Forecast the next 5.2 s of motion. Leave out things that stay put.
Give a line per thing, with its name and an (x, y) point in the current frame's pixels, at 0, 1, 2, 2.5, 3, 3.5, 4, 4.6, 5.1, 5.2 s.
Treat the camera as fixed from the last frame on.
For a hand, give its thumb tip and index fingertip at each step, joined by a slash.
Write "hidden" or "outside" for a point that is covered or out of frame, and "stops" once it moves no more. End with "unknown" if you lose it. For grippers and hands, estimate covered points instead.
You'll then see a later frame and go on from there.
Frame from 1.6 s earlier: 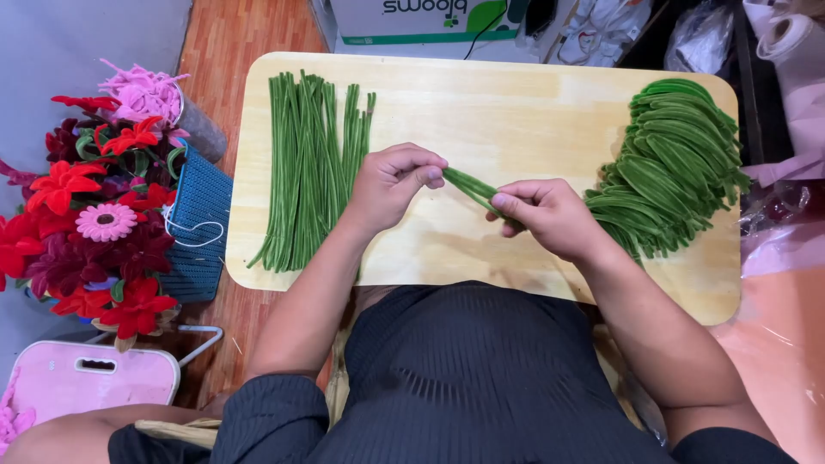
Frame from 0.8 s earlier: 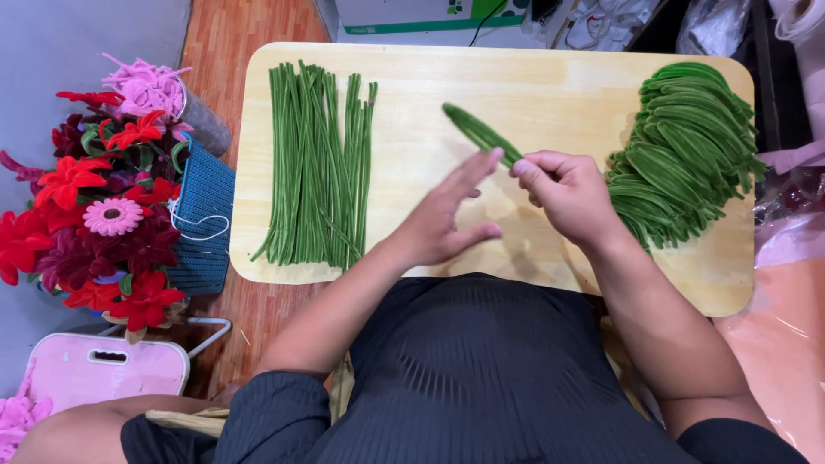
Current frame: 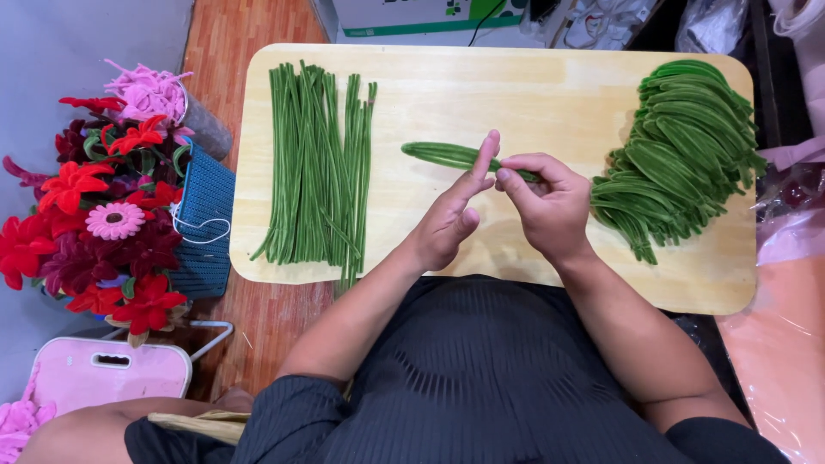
green pipe-cleaner leaf: (454, 156) (474, 186) (474, 178) (475, 188) (484, 173) (473, 158) (468, 172) (464, 184) (489, 103) (464, 127)
left hand: (478, 217)/(495, 138) (480, 182)/(465, 199) (481, 177)/(462, 198) (498, 183)/(486, 200) (487, 170)/(469, 180) (484, 144)/(495, 150) (489, 162)/(478, 184) (488, 181)/(471, 196) (499, 168)/(505, 163) (502, 162)/(498, 152)
right hand: (504, 171)/(506, 161) (502, 195)/(506, 177) (518, 179)/(520, 179) (512, 161)/(514, 163) (499, 167)/(500, 163) (498, 139)/(498, 141) (501, 151)/(494, 151) (498, 179)/(494, 182) (532, 140)/(525, 140) (515, 156)/(511, 155)

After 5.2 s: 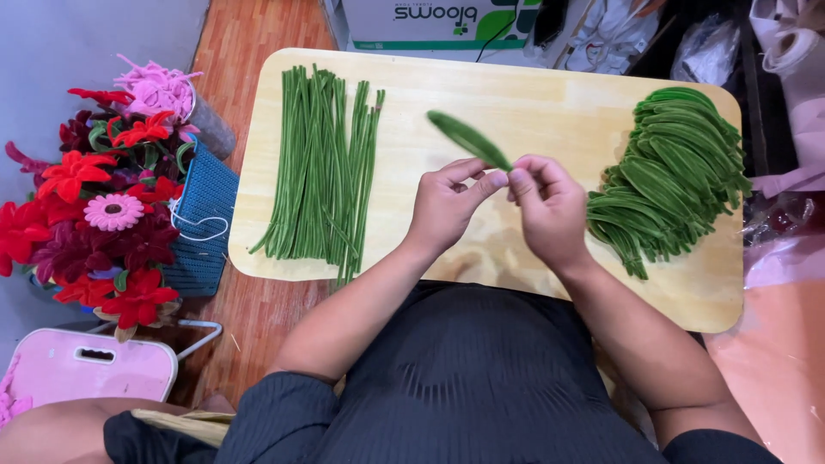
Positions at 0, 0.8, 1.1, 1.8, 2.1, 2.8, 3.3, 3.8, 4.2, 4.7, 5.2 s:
green pipe-cleaner leaf: (470, 139) (464, 152) (473, 168) (602, 161) (671, 175) hidden hidden hidden hidden hidden hidden
green pipe cleaner: hidden hidden hidden hidden hidden hidden hidden hidden hidden (369, 122) (435, 147)
green pipe cleaner: hidden hidden hidden hidden hidden hidden hidden hidden hidden (360, 121) (425, 156)
left hand: (506, 174)/(502, 165) (492, 160)/(491, 149) (472, 149)/(463, 131) (477, 179)/(479, 170) (485, 183)/(490, 178) (475, 173)/(474, 154) (341, 159)/(338, 138) (323, 177)/(319, 155) (320, 170)/(320, 146) (358, 152)/(358, 139) (423, 178)/(425, 156)
right hand: (518, 170)/(514, 169) (499, 189)/(488, 210) (499, 200)/(489, 218) (645, 199)/(642, 190) (710, 208)/(719, 194) (515, 164)/(518, 147) (359, 177)/(353, 163) (331, 187)/(334, 175) (336, 180)/(339, 166) (360, 133)/(363, 139) (437, 122)/(434, 126)

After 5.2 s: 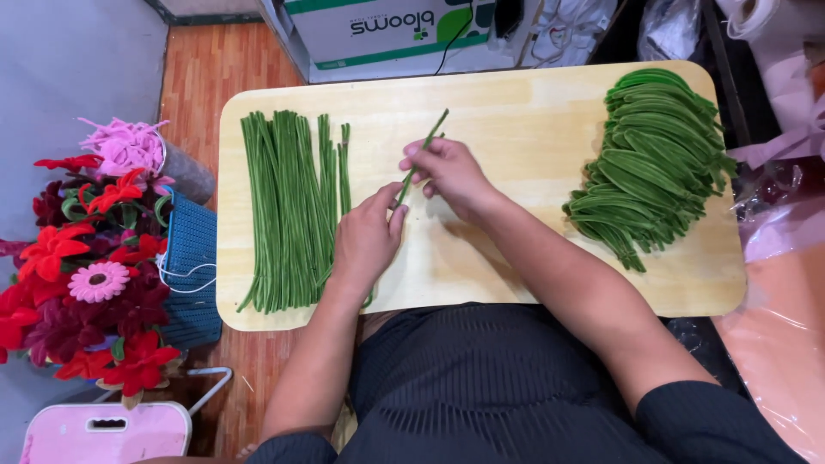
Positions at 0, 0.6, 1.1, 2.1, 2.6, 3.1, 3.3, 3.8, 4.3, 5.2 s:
green pipe cleaner: (411, 174) (450, 170) (456, 216) (431, 244) (443, 248) (422, 202) (418, 208) (419, 213) (415, 214) (410, 217)
green pipe cleaner: (400, 196) (401, 174) stops
left hand: (404, 208)/(403, 185) (360, 188)/(374, 180) (385, 182)/(372, 160) (428, 185)/(419, 165) (447, 196)/(435, 175) (378, 168)/(367, 155) (371, 163)/(363, 151) (384, 163)/(373, 151) (374, 163)/(362, 149) (367, 197)/(345, 162)
right hand: (409, 148)/(407, 152) (512, 118)/(501, 118) (507, 153)/(497, 157) (452, 192)/(442, 209) (446, 196)/(440, 223) (455, 232)/(456, 204) (456, 226)/(446, 218) (437, 228)/(424, 240) (439, 229)/(427, 248) (428, 219)/(435, 226)

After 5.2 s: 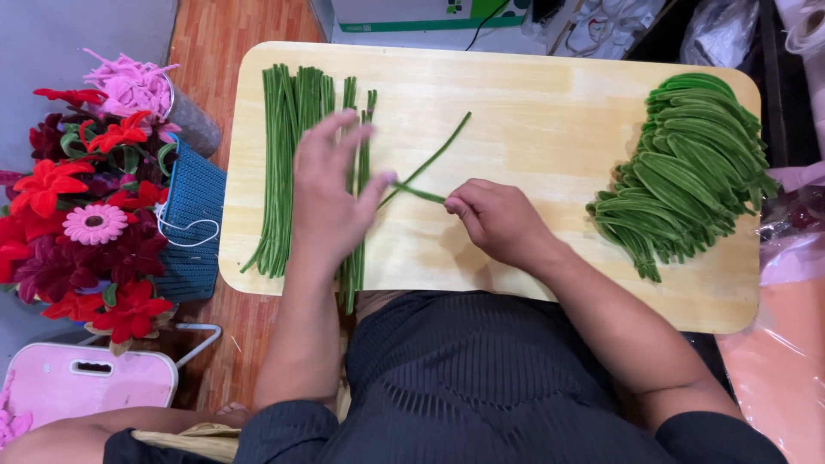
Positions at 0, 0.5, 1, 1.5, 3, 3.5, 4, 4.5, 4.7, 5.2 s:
green pipe cleaner: (429, 196) (385, 174) (398, 180) (404, 180) hidden hidden hidden hidden hidden hidden
green pipe cleaner: (402, 184) (416, 174) (442, 193) (500, 198) (495, 197) (511, 240) (522, 196) (563, 151) (569, 158) (549, 152)
left hand: (390, 169)/(372, 127) (391, 173)/(392, 160) (405, 157)/(394, 145) (406, 152)/(399, 151) (403, 139)/(419, 154) (508, 189)/(512, 203) (510, 196)/(519, 198) (506, 189)/(519, 188) (509, 201)/(513, 194) (492, 216)/(481, 224)
right hand: (448, 200)/(454, 208) (428, 145)/(457, 145) (451, 153)/(467, 143) (492, 142)/(491, 129) (607, 214)/(600, 201) (500, 169)/(489, 152) (537, 135)/(517, 135) (631, 98)/(613, 94) (644, 105)/(625, 103) (498, 208)/(476, 185)

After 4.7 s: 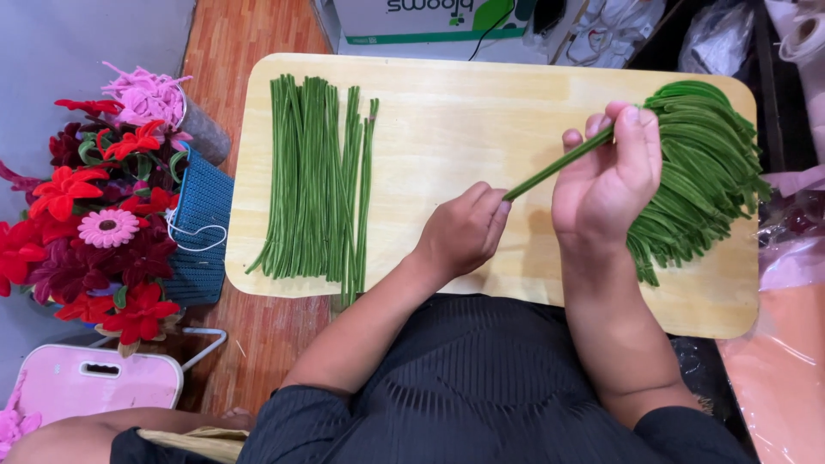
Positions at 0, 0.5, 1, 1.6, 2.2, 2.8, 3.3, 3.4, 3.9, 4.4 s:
green pipe cleaner: (561, 162) (544, 158) (496, 216) (487, 241) (450, 241) (448, 209) (463, 226) (455, 235) (457, 172) (452, 221)
left hand: (505, 206)/(509, 198) (490, 221)/(479, 228) (485, 220)/(494, 217) (482, 238)/(491, 231) (487, 214)/(492, 215) (490, 220)/(490, 232) (480, 220)/(475, 219) (482, 225)/(484, 225) (474, 212)/(470, 197) (493, 211)/(499, 197)
right hand: (632, 112)/(614, 110) (494, 211)/(472, 189) (515, 214)/(515, 219) (511, 232)/(510, 241) (502, 211)/(492, 207) (507, 216)/(501, 219) (514, 204)/(507, 208) (512, 202)/(504, 206) (514, 186)/(506, 191) (507, 194)/(502, 201)

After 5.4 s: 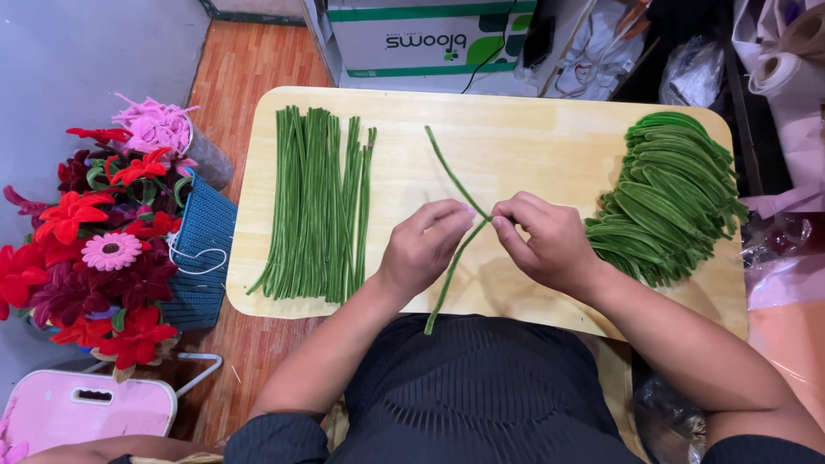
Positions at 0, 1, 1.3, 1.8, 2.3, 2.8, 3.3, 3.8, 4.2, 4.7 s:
green pipe cleaner: hidden hidden hidden (489, 226) (490, 235) (488, 215) (489, 236) (490, 231) (488, 240) (492, 245)
green pipe cleaner: (485, 219) (481, 229) (468, 214) (466, 189) (469, 199) (465, 203) (468, 201) (466, 200) (467, 216) (468, 217)
left hand: (467, 217)/(476, 214) (466, 224)/(478, 220) (471, 219)/(473, 219) (462, 203)/(468, 207) (459, 194)/(464, 201) (453, 192)/(456, 198) (457, 188)/(464, 189) (459, 199)/(462, 190) (461, 200)/(464, 199) (455, 193)/(465, 195)
right hand: (499, 215)/(493, 221) (493, 218)/(486, 226) (484, 219)/(484, 218) (496, 213)/(493, 196) (493, 208)/(482, 209) (478, 210)/(473, 209) (478, 213)/(472, 214) (478, 206)/(471, 208) (471, 217)/(466, 220) (477, 221)/(477, 216)

